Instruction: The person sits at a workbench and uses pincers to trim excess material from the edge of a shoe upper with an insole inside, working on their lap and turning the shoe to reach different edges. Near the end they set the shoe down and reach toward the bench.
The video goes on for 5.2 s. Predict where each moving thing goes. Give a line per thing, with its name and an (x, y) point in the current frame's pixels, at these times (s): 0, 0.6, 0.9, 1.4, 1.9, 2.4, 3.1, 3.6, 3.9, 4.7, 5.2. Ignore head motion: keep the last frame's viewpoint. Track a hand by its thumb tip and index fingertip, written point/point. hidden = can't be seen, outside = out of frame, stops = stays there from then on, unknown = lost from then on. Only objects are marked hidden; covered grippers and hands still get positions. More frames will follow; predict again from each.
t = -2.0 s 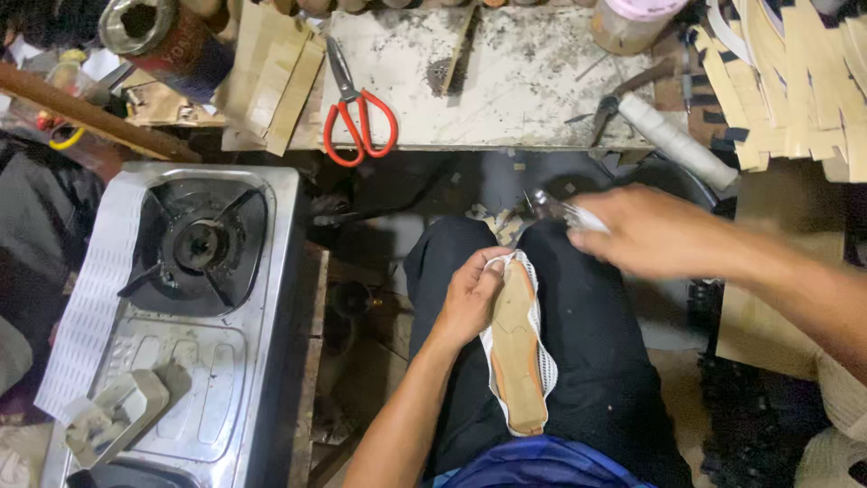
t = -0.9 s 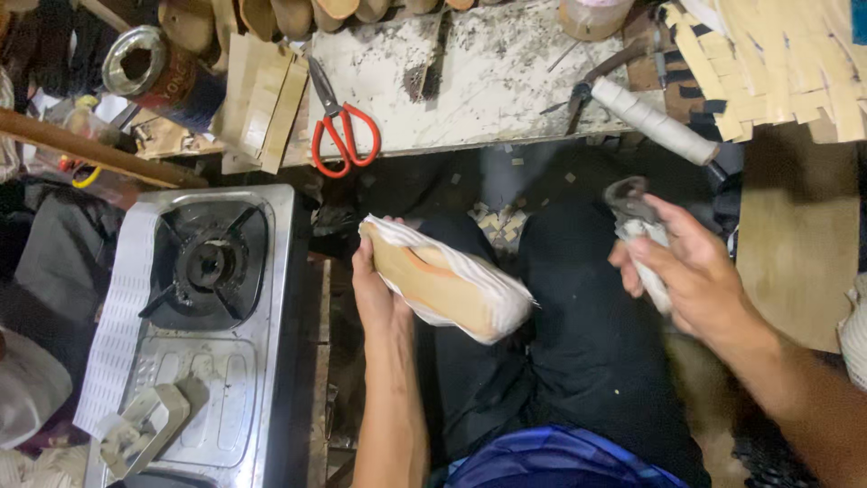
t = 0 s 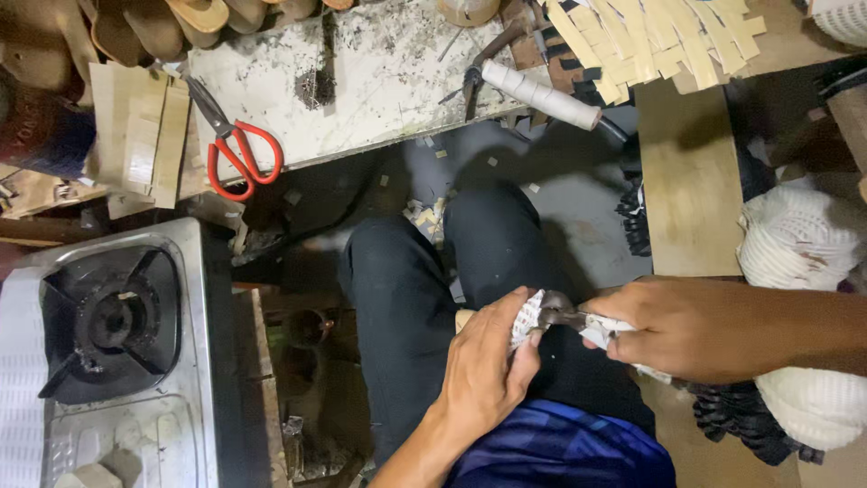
white knit shoe on a last with tan insole: (515, 325) (509, 311) (494, 298) (421, 271) (441, 275) (456, 270) (438, 280) (453, 278) (440, 276) (443, 281) (439, 291)
metal pincers with white-wrapped handles: (591, 325) (578, 310) (564, 299) (468, 252) (482, 273) (508, 261) (474, 280) (517, 276) (495, 268) (509, 302) (497, 292)
left hand: (532, 338)/(521, 292) (526, 323)/(512, 280) (509, 310)/(492, 268) (388, 269)/(393, 224) (426, 272)/(431, 229) (471, 288)/(450, 237) (419, 270)/(426, 231) (465, 296)/(448, 249) (455, 293)/(441, 240) (444, 304)/(430, 260) (453, 320)/(439, 262)
right hand: (613, 349)/(623, 349) (585, 331)/(552, 292) (583, 319)/(546, 273) (505, 266)/(450, 223) (504, 295)/(478, 248) (571, 282)/(502, 239) (496, 284)/(459, 238) (544, 304)/(502, 273) (538, 284)/(472, 242) (514, 323)/(490, 302) (531, 308)/(474, 261)

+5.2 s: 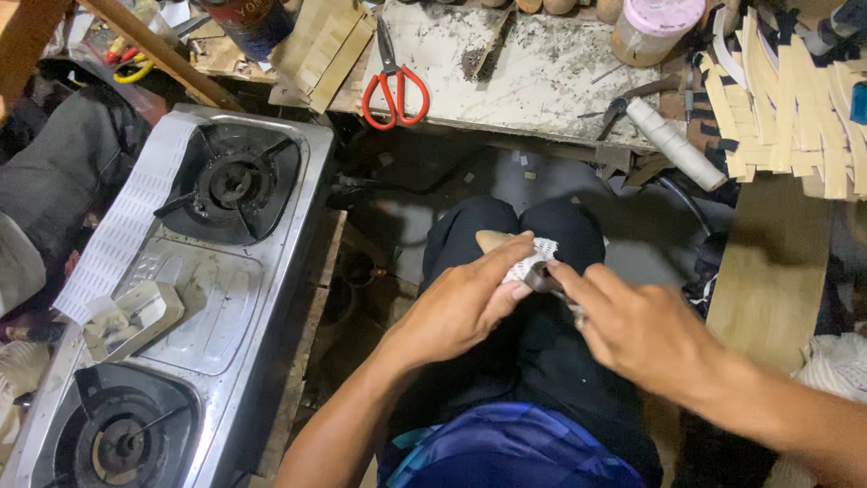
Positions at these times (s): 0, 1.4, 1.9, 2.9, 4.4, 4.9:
white knit shoe on a last with tan insole: (523, 263) (513, 268) (515, 272) (509, 269) stops
metal pincers with white-wrapped handles: (561, 296) (529, 325) (547, 347) (527, 334) (527, 335) (513, 339)
left hand: (525, 292)/(533, 239) (499, 294)/(506, 258) (499, 322)/(506, 278) (483, 304)/(495, 269) (481, 316)/(491, 282) (476, 304)/(487, 276)
right hand: (586, 323)/(552, 260) (533, 342)/(528, 294) (551, 363)/(521, 348) (526, 352)/(516, 323) (531, 358)/(526, 358) (513, 354)/(517, 361)

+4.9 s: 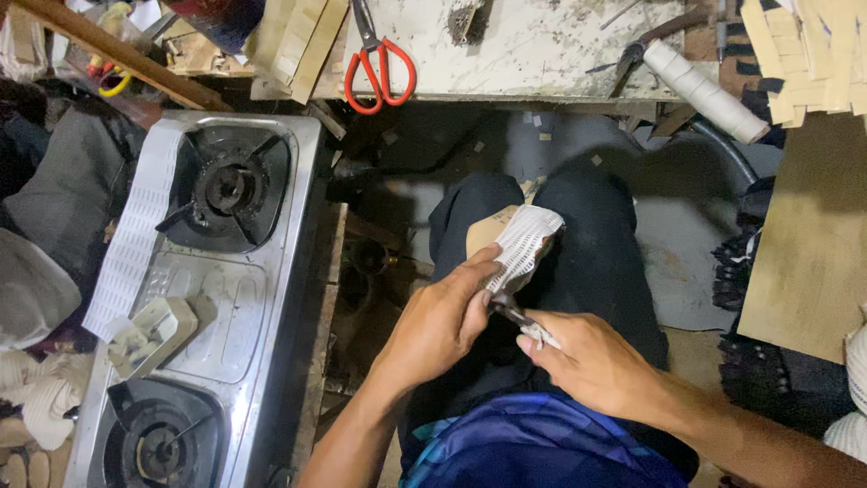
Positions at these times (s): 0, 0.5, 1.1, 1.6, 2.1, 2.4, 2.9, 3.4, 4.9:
white knit shoe on a last with tan insole: (513, 251) (511, 247) (508, 247) (507, 310) (539, 280) (535, 286) (528, 285) (529, 283) (536, 281)
metal pincers with white-wrapped handles: (530, 327) (527, 318) (581, 317) (529, 369) stops
hammer with white-wrapped handle: (687, 80) (687, 80) (687, 80) (687, 80) (663, 172) (650, 222) (701, 313) (762, 283) (593, 220)
left hand: (484, 297)/(494, 266) (484, 292)/(489, 267) (464, 258)/(476, 241) (506, 275)/(509, 254) (552, 199)/(554, 199) (568, 205)/(570, 207) (557, 205)/(559, 213) (523, 178)/(557, 206) (516, 164)/(566, 200)
right hand: (531, 342)/(536, 347) (522, 332)/(538, 336) (527, 298)/(523, 292) (613, 249)/(612, 217) unknown

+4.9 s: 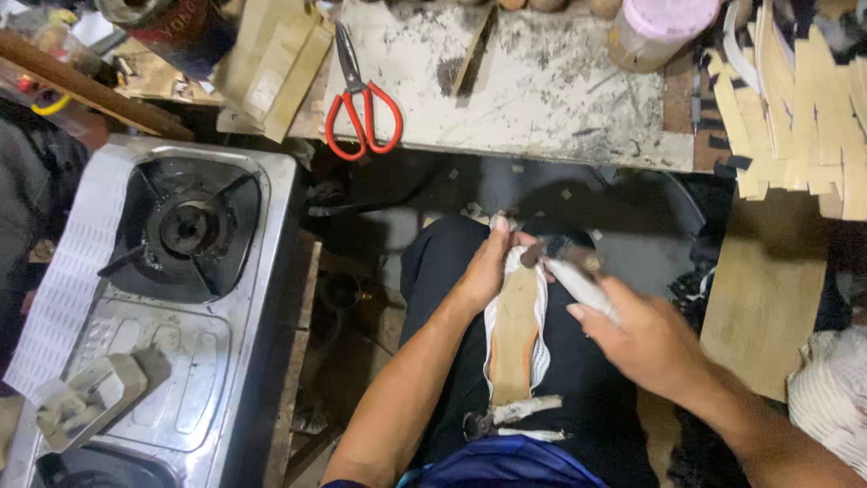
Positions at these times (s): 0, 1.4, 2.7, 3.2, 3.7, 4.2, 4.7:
white knit shoe on a last with tan insole: (516, 329) (508, 339) (492, 344) (479, 307) (538, 332) (522, 354) (569, 424)
metal pincers with white-wrapped handles: (512, 420) (512, 420) (512, 420) (600, 465) (618, 476) outside outside
hammer with white-wrapped handle: (580, 285) (703, 342) (644, 158) stops
left hand: (499, 211)/(546, 248) (496, 241)/(533, 273) (446, 272)/(483, 273) (406, 230)/(447, 223) (457, 236)/(506, 216) (453, 243)/(503, 254) (526, 312)/(538, 288)
right hand: (585, 319)/(594, 297) (656, 363)/(651, 326) (560, 350)/(560, 331) (606, 459)/(595, 443) (567, 420)/(573, 356) (537, 471)/(571, 407) (562, 471)/(611, 400)

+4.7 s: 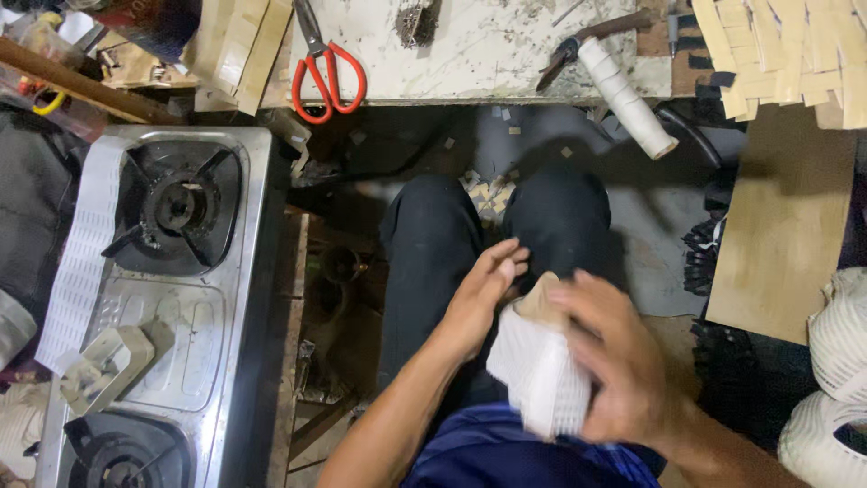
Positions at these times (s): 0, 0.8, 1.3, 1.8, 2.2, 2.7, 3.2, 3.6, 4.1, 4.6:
white knit shoe on a last with tan insole: (539, 359) (533, 329) (532, 322) (525, 315) (517, 314) (543, 337) (541, 334) (514, 320) stops
metal pincers with white-wrapped handles: (593, 405) (593, 405) (593, 405) (593, 405) (594, 421) (624, 347) (624, 328) (636, 296) (497, 85) (548, 270)
left hand: (505, 260)/(523, 239) (524, 342)/(530, 265) (538, 277)/(545, 240) (533, 289)/(520, 231) (517, 283)/(507, 224) (553, 316)/(547, 241) (550, 304)/(544, 237) (514, 281)/(502, 225) (518, 284)/(504, 221) (521, 282)/(510, 230)
right hand: (540, 409)/(573, 329) (555, 323)/(554, 253) (573, 277)/(561, 253) (581, 340)/(584, 319) (597, 443)/(591, 395) (600, 365)/(573, 346) (576, 331)/(577, 328) (613, 319)/(615, 314) (512, 115)/(516, 104) (581, 302)/(565, 296)

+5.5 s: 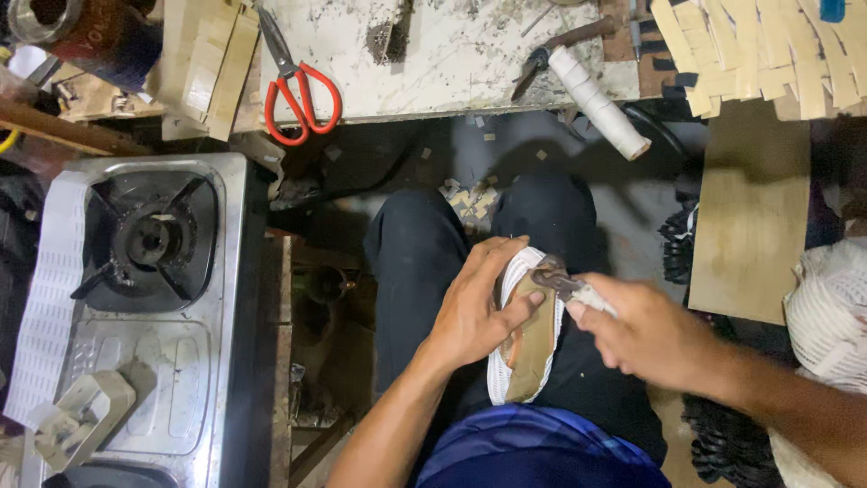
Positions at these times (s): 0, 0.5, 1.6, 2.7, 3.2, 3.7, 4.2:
white knit shoe on a last with tan insole: (524, 329) (525, 332) (532, 345) (518, 334) (532, 319) (526, 360) (495, 244)
metal pincers with white-wrapped handles: (577, 291) (571, 311) (581, 333) (735, 448) (630, 331) (594, 340) (582, 343)
left hand: (537, 298)/(524, 241) (537, 303)/(534, 247) (524, 323)/(536, 276) (520, 314)/(512, 258) (537, 359)/(489, 266) (552, 412)/(565, 420) (453, 299)/(458, 234)
right hand: (568, 306)/(563, 301) (562, 322)/(561, 314) (582, 354)/(597, 346) (571, 343)/(579, 325) (614, 333)/(602, 344) (582, 348)/(580, 344) (573, 348)/(565, 353)

